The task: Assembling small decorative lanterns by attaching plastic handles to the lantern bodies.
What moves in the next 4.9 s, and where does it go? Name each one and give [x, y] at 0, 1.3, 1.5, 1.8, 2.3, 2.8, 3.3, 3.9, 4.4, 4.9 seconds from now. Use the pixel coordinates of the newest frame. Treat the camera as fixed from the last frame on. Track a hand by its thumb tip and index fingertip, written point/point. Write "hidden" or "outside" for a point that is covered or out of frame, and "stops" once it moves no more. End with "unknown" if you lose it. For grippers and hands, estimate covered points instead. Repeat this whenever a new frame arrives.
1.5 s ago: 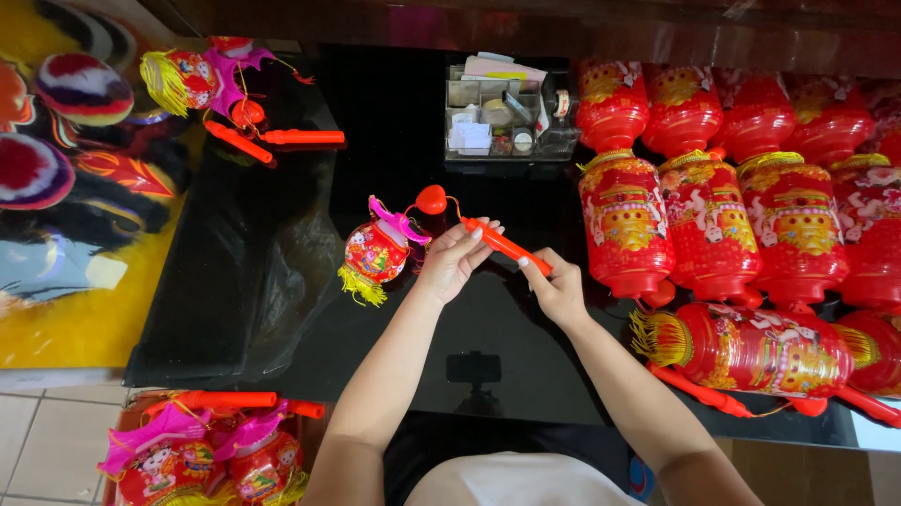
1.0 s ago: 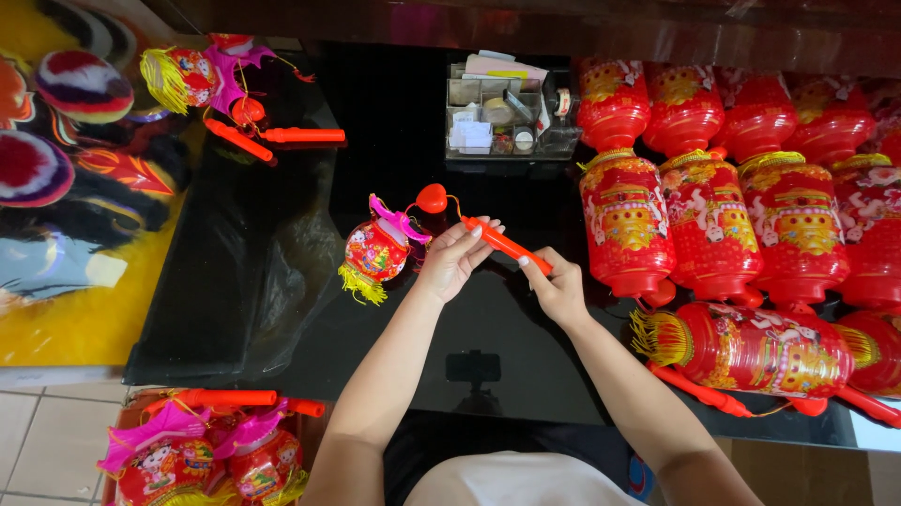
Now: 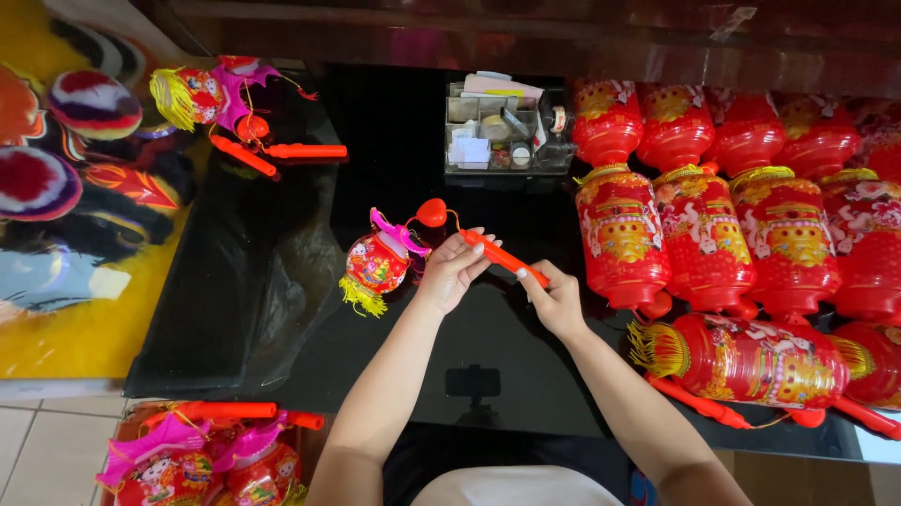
red plastic handle tube: [511, 263] [510, 265] [507, 262] [512, 261] [508, 265] [510, 262] [506, 263] [506, 265] [506, 265] [495, 276]
left hand: [483, 246]/[482, 227] [481, 244]/[482, 232] [481, 246]/[483, 232] [480, 246]/[483, 231] [478, 244]/[479, 233] [474, 240]/[477, 229] [467, 235]/[471, 227] [467, 233]/[469, 228] [467, 231]/[468, 231] [458, 229]/[464, 228]
right hand: [521, 271]/[521, 284] [524, 277]/[531, 275] [523, 273]/[525, 288] [525, 272]/[535, 269] [524, 274]/[526, 285] [522, 275]/[528, 268] [517, 282]/[529, 269] [514, 283]/[525, 273] [514, 285]/[525, 273] [505, 296]/[507, 286]

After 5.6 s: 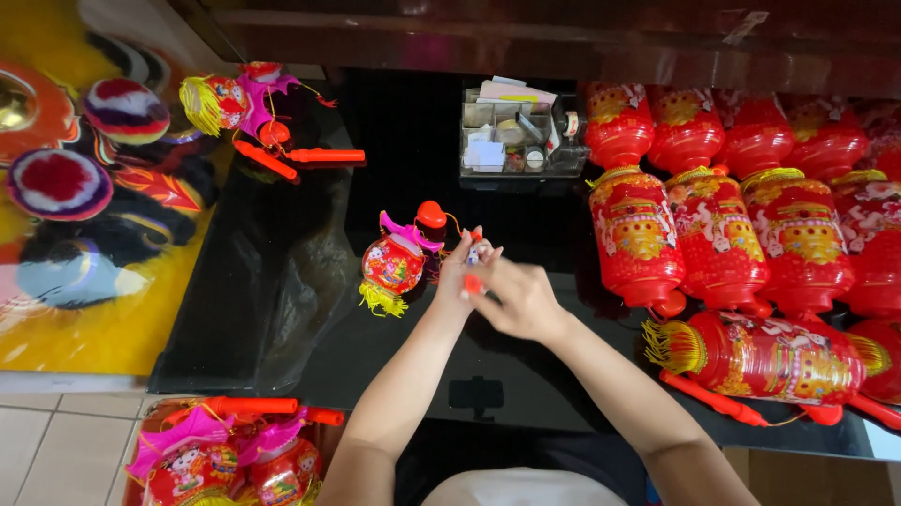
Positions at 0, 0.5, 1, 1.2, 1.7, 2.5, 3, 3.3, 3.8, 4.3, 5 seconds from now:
red plastic handle tube: [473, 281] [501, 228] [530, 269] [514, 263] [496, 272] [504, 266] [529, 246] [535, 238] [542, 254] [500, 260] [504, 260]
blue and white battery: hidden [478, 265] [475, 261] [476, 263] [481, 263] [491, 261] [518, 246] [519, 240] [501, 251] stops
blue and white battery: hidden hidden [483, 259] [482, 257] [486, 261] [497, 268] [524, 249] [530, 234] [514, 233] stops
left hand: [467, 231]/[481, 230] [475, 232]/[487, 230] [476, 230]/[486, 227] [473, 229]/[481, 225] [475, 231]/[485, 229] [485, 236]/[490, 233] [471, 225]/[471, 231] [486, 232]/[483, 230] [478, 228]/[486, 222] [468, 226]/[477, 221] [478, 231]/[478, 219]
right hand: [464, 290]/[463, 274] [511, 200]/[507, 190] [534, 229]/[522, 229] [488, 272]/[506, 237] [473, 281]/[484, 247] [487, 279]/[492, 245] [515, 260]/[523, 228] [514, 256]/[532, 220] [527, 254]/[530, 242] [513, 279]/[511, 274] [516, 279]/[523, 274]

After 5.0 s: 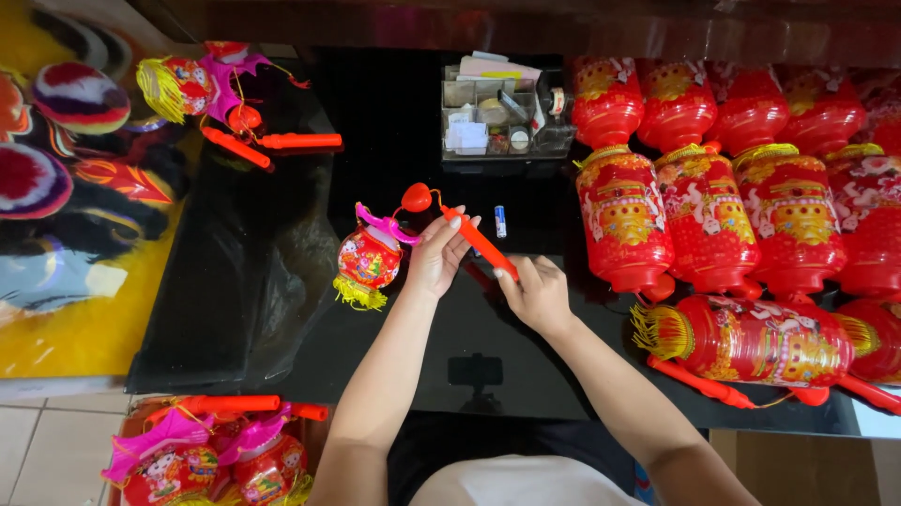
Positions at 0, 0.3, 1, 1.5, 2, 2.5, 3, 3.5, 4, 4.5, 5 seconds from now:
red plastic handle tube: [487, 249] [490, 243] [495, 248] [495, 251] [494, 252] [494, 251] [494, 251] [494, 247] [501, 256] [508, 257] [500, 254]
left hand: [459, 219]/[460, 206] [461, 218]/[458, 201] [464, 223]/[463, 205] [463, 223]/[460, 206] [466, 225]/[462, 206] [467, 225]/[463, 206] [467, 225]/[463, 207] [474, 227]/[472, 207] stops

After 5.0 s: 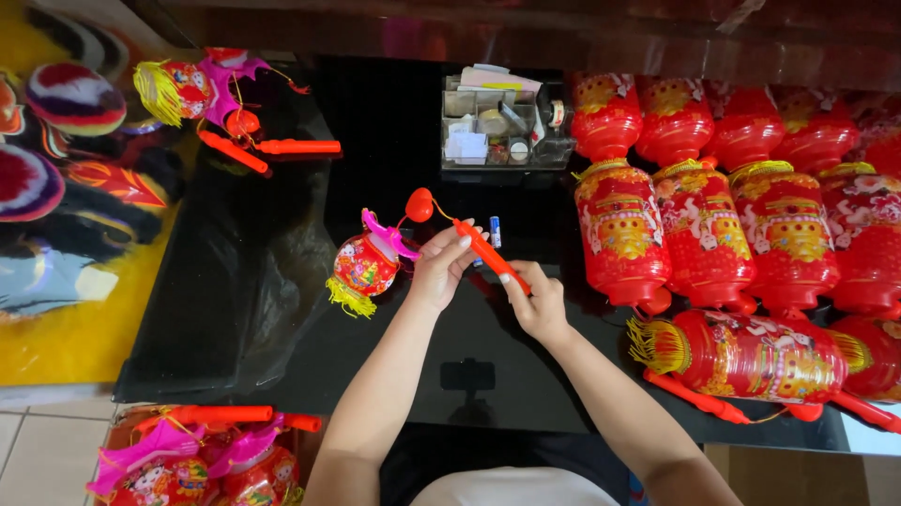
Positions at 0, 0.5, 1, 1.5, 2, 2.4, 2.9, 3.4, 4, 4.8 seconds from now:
small red lantern with pink roof and yellow tassel: [365, 264] [365, 264] [356, 275] [415, 366] outside outside outside outside stops
red plastic handle tube: [500, 266] [490, 263] [486, 252] [473, 269] [216, 417] outside outside stops
small red lantern with pink roof and yellow tassel: [184, 90] [184, 90] [184, 90] hidden hidden hidden hidden hidden hidden [255, 135]
red plastic handle tube: [308, 146] [308, 146] [308, 146] [308, 146] [308, 146] [308, 146] [308, 146] [308, 146] [308, 146] [344, 207]
left hand: [471, 238]/[472, 219] [470, 243]/[468, 230] [482, 300]/[476, 264] [414, 427]/[317, 331] outside outside outside [171, 487]/outside [329, 134]/[254, 119] [349, 204]/[307, 209]
right hand: [507, 277]/[506, 269] [494, 283]/[496, 268] [507, 274]/[490, 268] [464, 307]/[440, 281] [236, 455]/[216, 426] outside outside [441, 256]/[463, 209] [447, 239]/[453, 210] [444, 241]/[452, 210]

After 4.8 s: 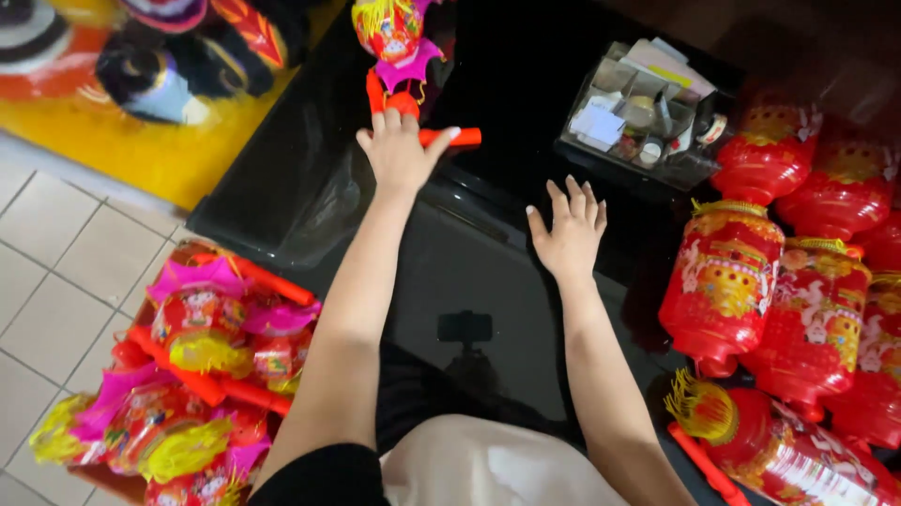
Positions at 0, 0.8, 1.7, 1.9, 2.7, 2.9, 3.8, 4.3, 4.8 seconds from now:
small red lantern with pink roof and yellow tassel: [393, 28] [404, 187] [538, 291] [567, 253] [623, 369] [564, 308] [505, 270] [492, 240] [522, 203]
red plastic handle tube: [450, 136] [485, 258] [663, 229] [673, 255] [683, 257] [670, 244] [591, 271] [582, 277] [600, 261]
left hand: [456, 135]/[413, 123] [445, 188]/[384, 111] [451, 248]/[442, 234] [415, 208]/[388, 196] [516, 311]/[563, 266] [513, 262]/[534, 217] [520, 249]/[498, 230] [482, 226]/[445, 189] [595, 241]/[597, 216]
right hand: [528, 210]/[551, 183] [481, 260]/[487, 235] [678, 238]/[666, 206] [715, 255]/[735, 215] [667, 235]/[673, 221] [672, 214]/[672, 200] [610, 251]/[579, 249] [589, 252]/[565, 246] [585, 261]/[587, 250]

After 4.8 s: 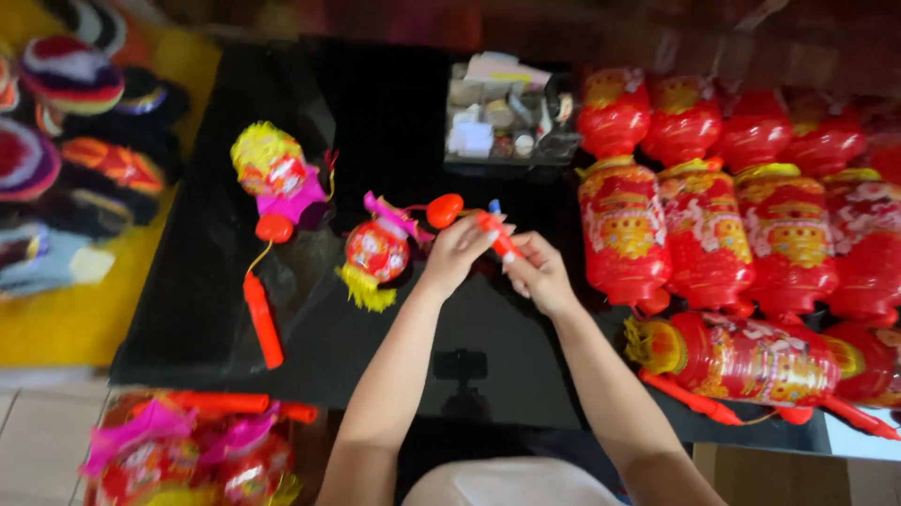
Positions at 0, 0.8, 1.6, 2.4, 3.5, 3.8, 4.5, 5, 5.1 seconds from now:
blue and white battery: [484, 226] [484, 226] [484, 226] [484, 226] [483, 207] [482, 201] hidden hidden hidden
red plastic handle tube: [510, 252] [497, 244] [499, 243] [499, 244] [443, 238] [452, 245] stops
left hand: [505, 235]/[499, 213] [462, 220]/[465, 210] [458, 219]/[462, 210] [461, 219]/[464, 211] [454, 215]/[435, 219] [467, 233]/[440, 228] [467, 241]/[442, 232] stops
right hand: [509, 254]/[507, 245] [501, 258]/[511, 249] [505, 253]/[514, 242] [501, 252]/[502, 234] [474, 242]/[470, 230] [489, 196]/[493, 178] [469, 219]/[464, 208] [491, 227]/[499, 212] [494, 223]/[499, 214]

